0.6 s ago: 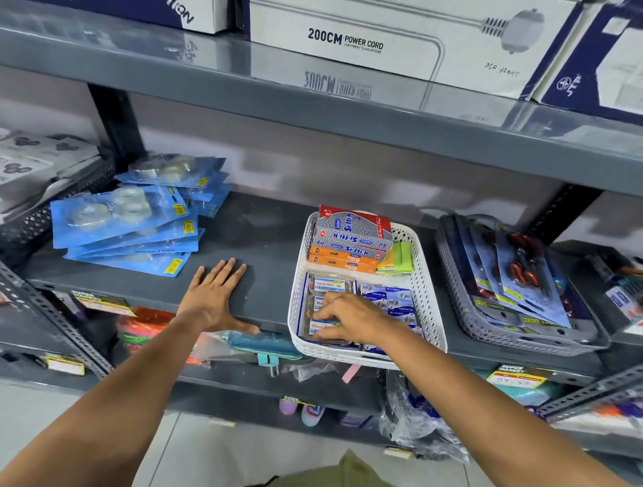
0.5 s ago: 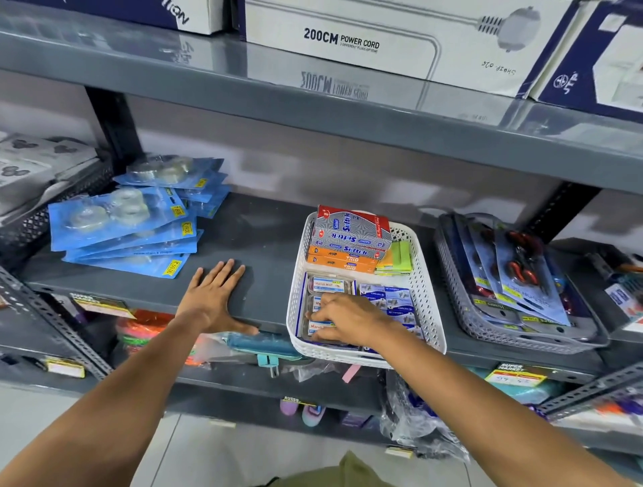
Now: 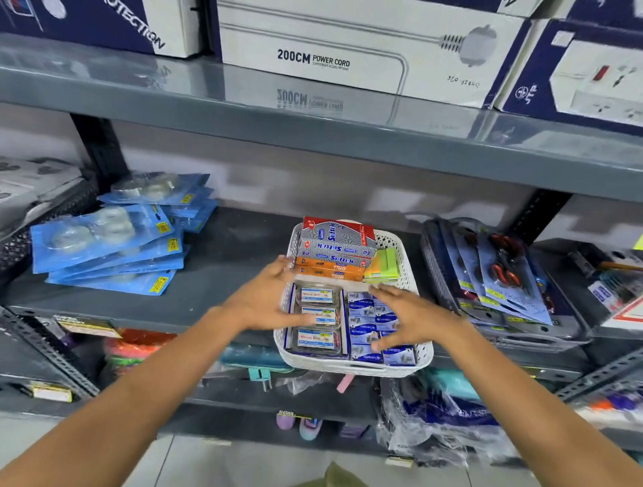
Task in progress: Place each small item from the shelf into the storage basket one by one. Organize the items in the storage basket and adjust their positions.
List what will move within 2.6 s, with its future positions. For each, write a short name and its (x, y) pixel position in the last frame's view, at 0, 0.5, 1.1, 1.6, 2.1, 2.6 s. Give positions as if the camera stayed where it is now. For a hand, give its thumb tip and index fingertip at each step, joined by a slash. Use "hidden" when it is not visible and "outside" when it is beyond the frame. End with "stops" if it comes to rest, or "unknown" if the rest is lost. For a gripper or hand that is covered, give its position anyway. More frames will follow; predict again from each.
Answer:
white plastic basket: (353, 299) (353, 299) (353, 299) (353, 299) (349, 294) (349, 277)
blue tray of small clear cases: (316, 318) (321, 320) (325, 305) (331, 285) stops
tray of small blue-and-white boxes: (379, 327) (375, 327) (379, 309) (382, 292) stops
left hand: (317, 322)/(307, 265) (330, 357)/(331, 292) (336, 344)/(334, 280) (286, 298)/(279, 284) (279, 307)/(284, 289) (284, 291)/(288, 273)
right hand: (372, 349)/(369, 283) (373, 361)/(362, 305) (367, 340)/(363, 286) (420, 307)/(426, 294) (418, 320)/(412, 310) (416, 300)/(414, 292)

